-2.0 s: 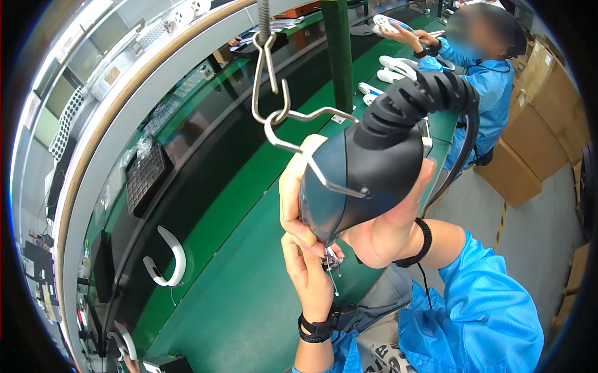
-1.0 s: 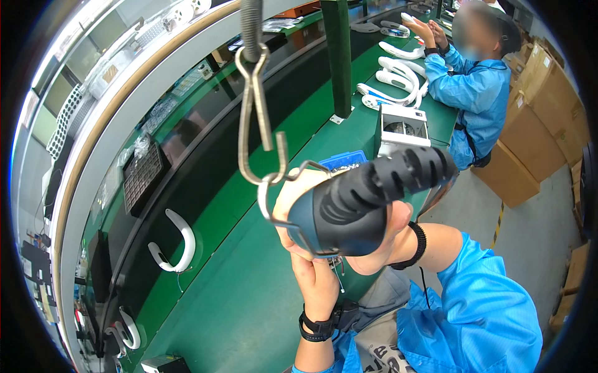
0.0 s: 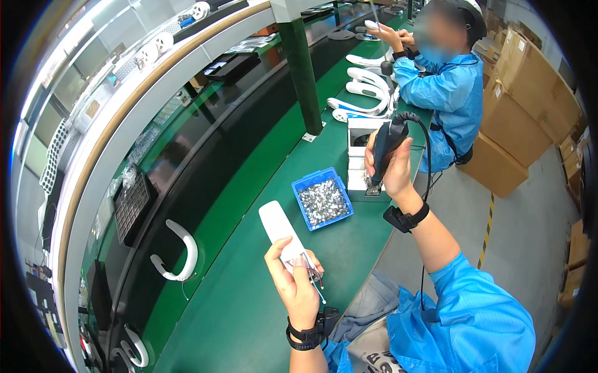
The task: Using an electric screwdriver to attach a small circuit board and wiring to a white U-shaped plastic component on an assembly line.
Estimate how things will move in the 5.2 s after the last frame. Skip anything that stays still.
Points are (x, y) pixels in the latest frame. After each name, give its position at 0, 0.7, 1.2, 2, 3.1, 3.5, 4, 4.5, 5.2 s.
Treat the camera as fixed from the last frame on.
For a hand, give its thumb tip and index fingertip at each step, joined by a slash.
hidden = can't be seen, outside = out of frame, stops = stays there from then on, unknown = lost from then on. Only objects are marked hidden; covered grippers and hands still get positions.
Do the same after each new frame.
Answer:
black electric screwdriver: (386, 149) (386, 190) (373, 206) (353, 221) outside (306, 354) outside stops
white U-shaped plastic component: (280, 228) (263, 227) (254, 223) (244, 232) (221, 323) (190, 287) (172, 311) stops
left hand: (299, 255)/(288, 238) (310, 251)/(299, 233) (312, 252)/(298, 232) (328, 251)/(299, 232) (259, 321)/(255, 316) (194, 295)/(186, 284) (257, 307)/(252, 296) (255, 313)/(257, 306) (255, 309)/(256, 304)
right hand: (413, 138)/(371, 148) (464, 170)/(360, 187) (443, 209)/(325, 218) (391, 228)/(291, 243) (419, 207)/(354, 235) (412, 247)/(349, 250) (337, 250)/(332, 236) (317, 250)/(320, 248) (337, 234)/(336, 231)

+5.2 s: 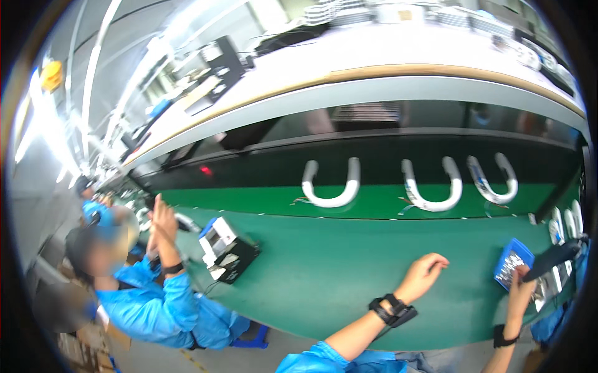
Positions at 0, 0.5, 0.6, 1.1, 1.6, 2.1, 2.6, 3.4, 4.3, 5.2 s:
left hand: (441, 265)/(445, 263) (437, 259)/(440, 259) (439, 259)/(441, 259) (432, 249)/(431, 252) (432, 251)/(430, 254) (431, 253)/(429, 254) (429, 253)/(427, 254) (429, 253)/(429, 255) (421, 256)/(421, 257) (419, 253)/(417, 258)
right hand: (517, 272)/(518, 270) (508, 267)/(507, 268) (491, 271)/(491, 271) (434, 251)/(434, 250) (436, 255)/(437, 252) (437, 250)/(438, 252) (436, 250)/(436, 252) (436, 252)/(435, 252) (427, 254)/(424, 257) (419, 255)/(415, 258)

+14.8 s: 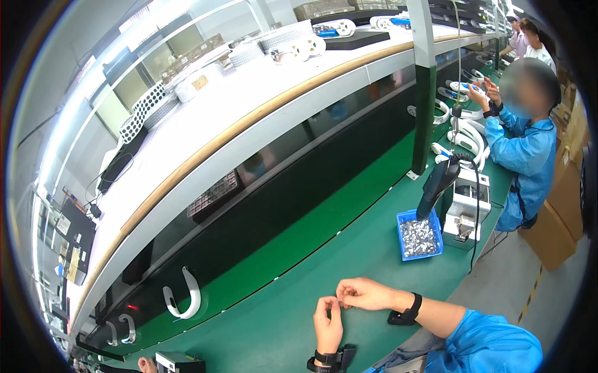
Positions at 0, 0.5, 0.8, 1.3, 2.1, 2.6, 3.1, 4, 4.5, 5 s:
small silver metal clip: (340, 296) (344, 301) (344, 298) (358, 285) (338, 305) (335, 309) (335, 311) (337, 311) stops
left hand: (337, 301)/(337, 302) (339, 306)/(341, 307) (337, 305)/(340, 306) (331, 307)/(335, 308) (335, 308)/(338, 308) (330, 308)/(336, 313) (330, 310)/(334, 313) (334, 311)/(336, 314) stops
right hand: (343, 300)/(342, 299) (348, 299)/(346, 300) (350, 295)/(348, 295) (362, 281)/(360, 285) (342, 300)/(341, 305) (339, 305)/(339, 309) stops

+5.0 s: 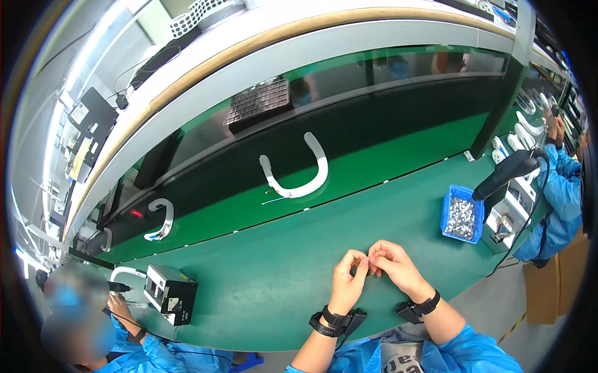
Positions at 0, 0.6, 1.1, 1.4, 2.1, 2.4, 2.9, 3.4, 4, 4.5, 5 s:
small silver metal clip: (368, 258) (368, 256) (368, 251) (368, 250) (366, 253) (366, 253) (362, 255) (360, 256) (388, 254) (395, 267) (394, 268)
right hand: (372, 258)/(370, 259) (372, 254)/(370, 257) (372, 247)/(371, 250) (372, 247)/(370, 251) (371, 249)/(369, 253) (370, 249)/(368, 253) (367, 251)/(365, 254) (366, 254)/(362, 256) (395, 250)/(393, 254) (402, 263)/(400, 268) (399, 262)/(400, 267)

